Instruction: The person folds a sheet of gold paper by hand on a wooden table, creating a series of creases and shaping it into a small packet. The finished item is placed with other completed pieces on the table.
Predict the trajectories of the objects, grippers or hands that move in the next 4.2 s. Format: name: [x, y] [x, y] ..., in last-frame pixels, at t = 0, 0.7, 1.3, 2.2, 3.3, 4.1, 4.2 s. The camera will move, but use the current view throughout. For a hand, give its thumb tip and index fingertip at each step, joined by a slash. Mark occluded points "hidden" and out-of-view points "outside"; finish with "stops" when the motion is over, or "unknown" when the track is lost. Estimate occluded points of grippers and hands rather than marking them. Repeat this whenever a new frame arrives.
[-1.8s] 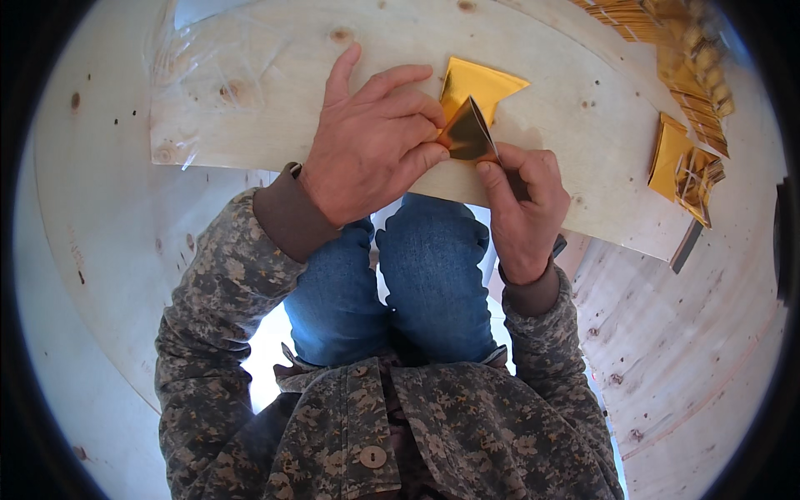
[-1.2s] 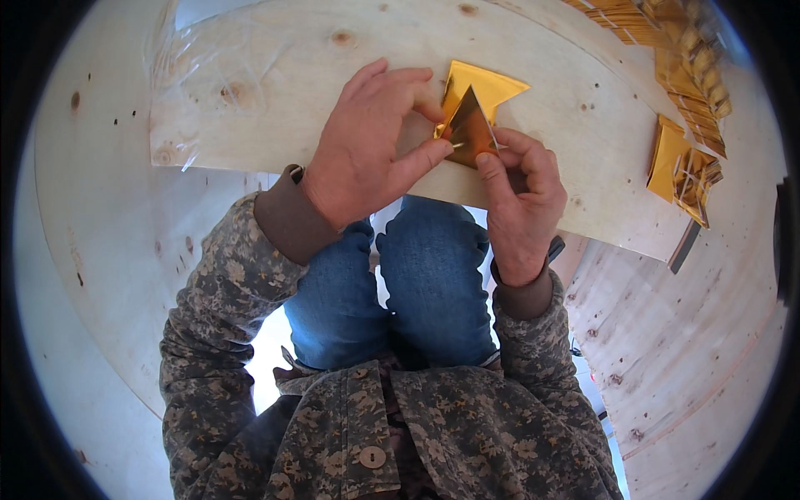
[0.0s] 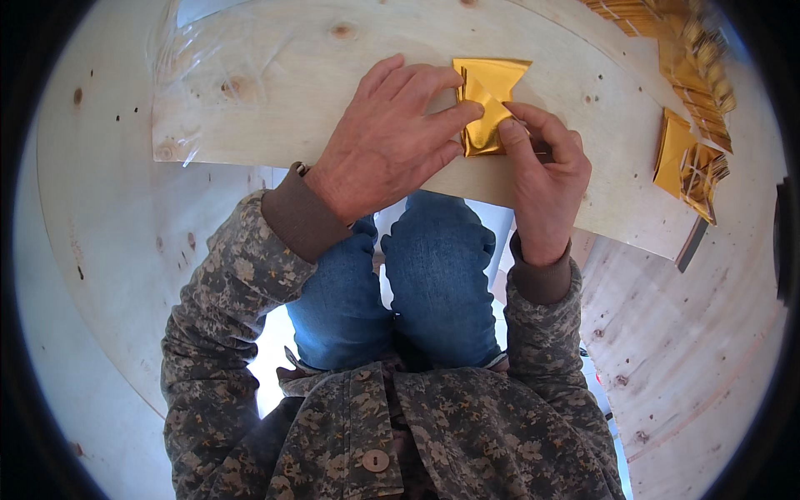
left hand: [452, 146]/[476, 112] [445, 149]/[476, 112] [446, 148]/[477, 107] [436, 142]/[468, 106] [441, 143]/[469, 106] stops
right hand: [502, 127]/[510, 110] [501, 126]/[507, 112] [500, 127]/[507, 111] [463, 209]/[472, 160] [441, 206]/[457, 145] [456, 201]/[462, 150] [456, 201]/[462, 150]

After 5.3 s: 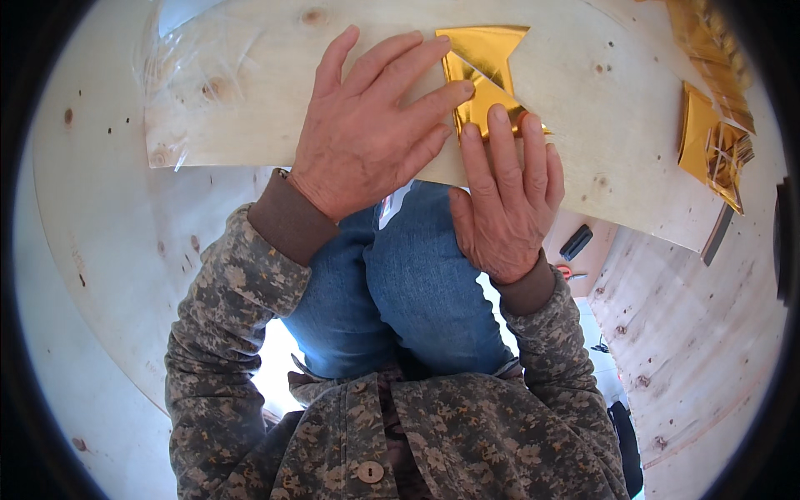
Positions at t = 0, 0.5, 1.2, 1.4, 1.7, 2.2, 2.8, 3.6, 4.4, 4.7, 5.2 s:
folded gold foil paper: [482, 81] [484, 82] [482, 83] [483, 83] [481, 81] [476, 107] [481, 95] [478, 80] [480, 89] stops
left hand: [432, 124]/[464, 89] [434, 120]/[464, 87] [435, 120]/[463, 87] [439, 121]/[463, 87] [444, 136]/[457, 80] [422, 141]/[442, 128] [424, 137]/[438, 128] [444, 125]/[431, 121] [461, 190]/[468, 111] [458, 185]/[468, 110] [458, 180]/[468, 102]
right hand: [461, 185]/[460, 129] [465, 180]/[459, 128] [480, 175]/[493, 121] [518, 142]/[537, 99] [503, 145]/[514, 120] [499, 163]/[498, 147] [491, 159]/[493, 146] [499, 135]/[504, 135] [512, 123]/[520, 137] [513, 118]/[522, 136] [516, 115]/[525, 134]

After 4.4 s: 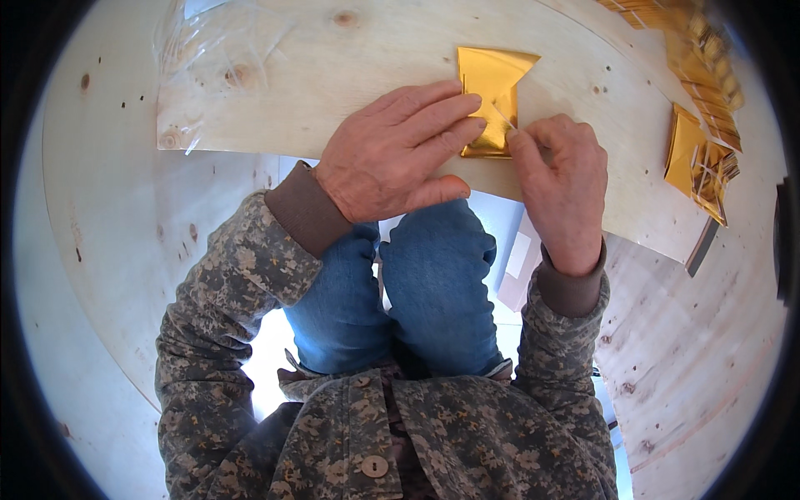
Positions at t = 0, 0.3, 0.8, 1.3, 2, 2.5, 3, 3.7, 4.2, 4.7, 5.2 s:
right hand: [516, 134]/[522, 147] [517, 130]/[524, 146] [520, 127]/[526, 145] [519, 129]/[524, 146] [518, 131]/[524, 148] [521, 130]/[528, 140] [460, 201]/[469, 150] [457, 195]/[465, 148] [463, 193]/[464, 150] stops

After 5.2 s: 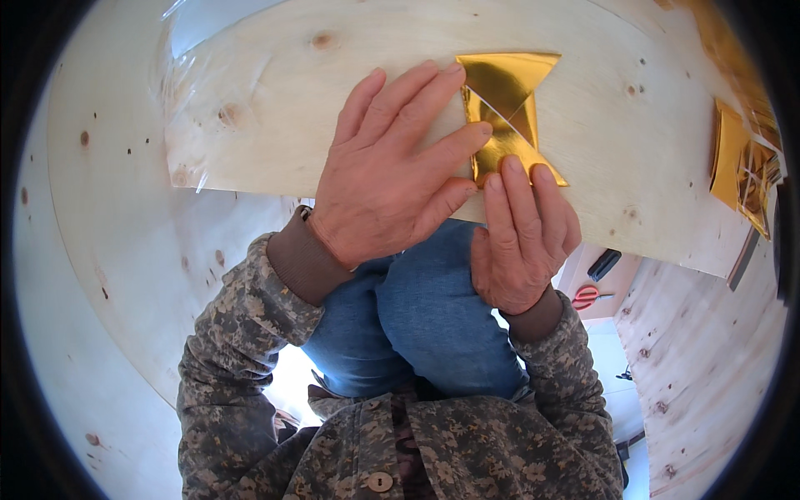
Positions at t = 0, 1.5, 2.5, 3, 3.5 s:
folded gold foil paper: [502, 117] [505, 116] [487, 117] [486, 117] [504, 110]
right hand: [490, 221]/[483, 176] [491, 219]/[485, 175] [477, 231]/[476, 176] [474, 230]/[475, 174] [484, 210]/[487, 162]

